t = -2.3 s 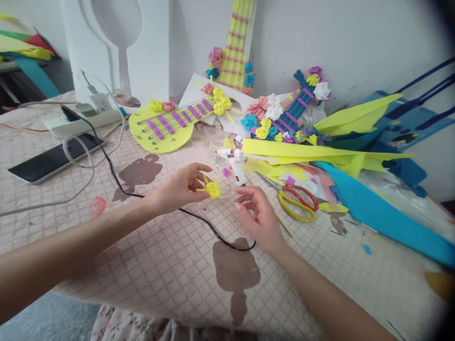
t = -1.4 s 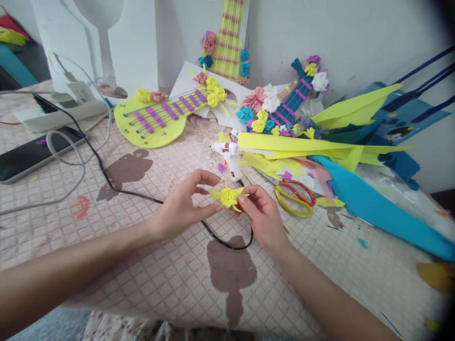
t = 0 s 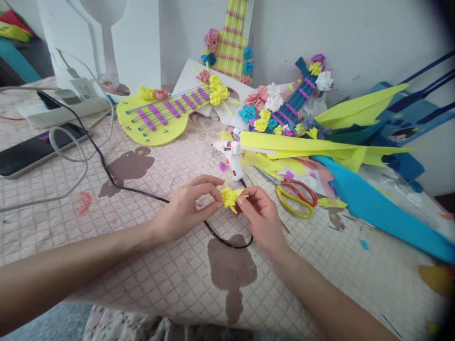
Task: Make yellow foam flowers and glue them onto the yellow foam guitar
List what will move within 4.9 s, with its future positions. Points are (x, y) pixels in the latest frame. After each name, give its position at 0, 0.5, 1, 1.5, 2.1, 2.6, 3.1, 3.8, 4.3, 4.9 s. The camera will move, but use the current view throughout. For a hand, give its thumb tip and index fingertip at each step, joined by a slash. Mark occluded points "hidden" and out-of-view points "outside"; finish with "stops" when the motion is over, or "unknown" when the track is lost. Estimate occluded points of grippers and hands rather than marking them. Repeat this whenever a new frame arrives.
left hand: (219, 203)/(221, 205) (221, 203)/(221, 206) (221, 206)/(226, 210) (220, 206)/(223, 211) (220, 205)/(222, 192) (225, 209)/(225, 190) (225, 209)/(224, 191) (223, 207)/(222, 189) (221, 203)/(219, 187) (223, 208)/(222, 192)
right hand: (239, 198)/(242, 199) (236, 201)/(240, 195) (231, 206)/(237, 194) (228, 209)/(233, 195) (228, 208)/(233, 197) (228, 209)/(232, 196) (227, 209)/(231, 196) (234, 203)/(235, 194) (238, 197)/(238, 193) (238, 196)/(237, 200)

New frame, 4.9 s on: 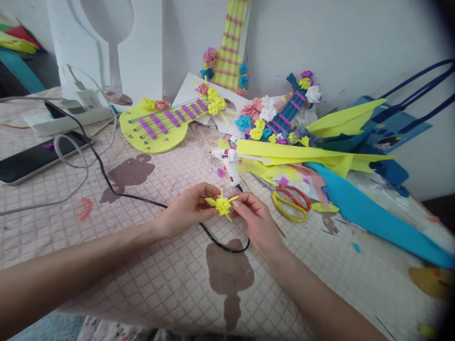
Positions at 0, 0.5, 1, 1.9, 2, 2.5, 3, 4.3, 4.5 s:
yellow foam flower with pointed leaves: (223, 206) (217, 200) (214, 193) (216, 203) (216, 203) (217, 208) (218, 209) (218, 209) (218, 212)
thin wooden skewer: (270, 217) (270, 217) (270, 217) (259, 201) (256, 200) (240, 208) (241, 210) (242, 213) (237, 217)
left hand: (221, 212)/(220, 197) (215, 207)/(213, 192) (212, 199)/(209, 187) (212, 210)/(214, 196) (212, 212)/(214, 196) (214, 217)/(217, 202) stops
right hand: (235, 201)/(235, 205) (275, 182)/(277, 186) unknown

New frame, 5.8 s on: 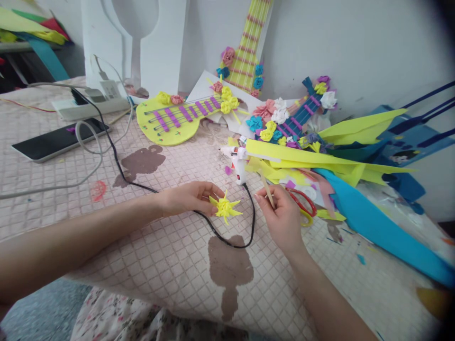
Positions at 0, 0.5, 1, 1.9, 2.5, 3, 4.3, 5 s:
thin wooden skewer: (269, 194) (263, 199) (254, 204) (253, 204) (239, 200) (241, 203) (233, 216) (229, 214)
left hand: (218, 213)/(223, 200) (218, 214)/(223, 200) (219, 215)/(225, 200) (220, 205)/(224, 196) (216, 201)/(220, 189) (209, 188)/(210, 190) (223, 216)/(224, 210) (224, 212)/(224, 212)
right hand: (260, 195)/(260, 201) (254, 199)/(256, 201) (242, 207)/(242, 209) (242, 208)/(242, 213) (241, 208)/(241, 206) (241, 210)/(242, 214) (233, 218)/(235, 220) (230, 217)/(232, 219)

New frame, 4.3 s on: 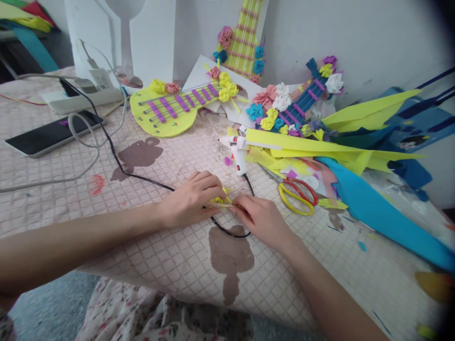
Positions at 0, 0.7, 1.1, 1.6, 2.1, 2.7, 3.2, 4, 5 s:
left hand: (222, 207)/(224, 201) (224, 202)/(224, 202) (224, 200)/(222, 203) (221, 198)/(221, 201) (224, 202)/(221, 201) (221, 195)/(221, 196) stops
right hand: (233, 208)/(235, 210) (230, 207)/(232, 210) (229, 208)/(231, 211) (233, 207)/(230, 209) (230, 206)/(227, 208) (230, 204)/(224, 200) (225, 200)/(223, 200) stops

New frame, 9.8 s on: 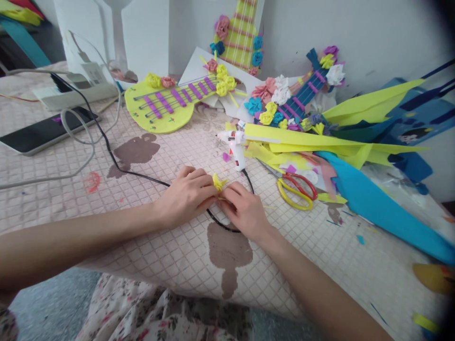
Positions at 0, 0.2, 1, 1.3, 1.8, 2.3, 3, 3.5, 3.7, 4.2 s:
right hand: (221, 200)/(219, 202) (222, 200)/(219, 201) (224, 200)/(221, 200) (223, 200)/(219, 203) (225, 201)/(223, 205) (225, 200)/(222, 202) (224, 200)/(220, 201) (223, 200)/(218, 203) (223, 200)/(218, 202) (238, 202)/(235, 205)

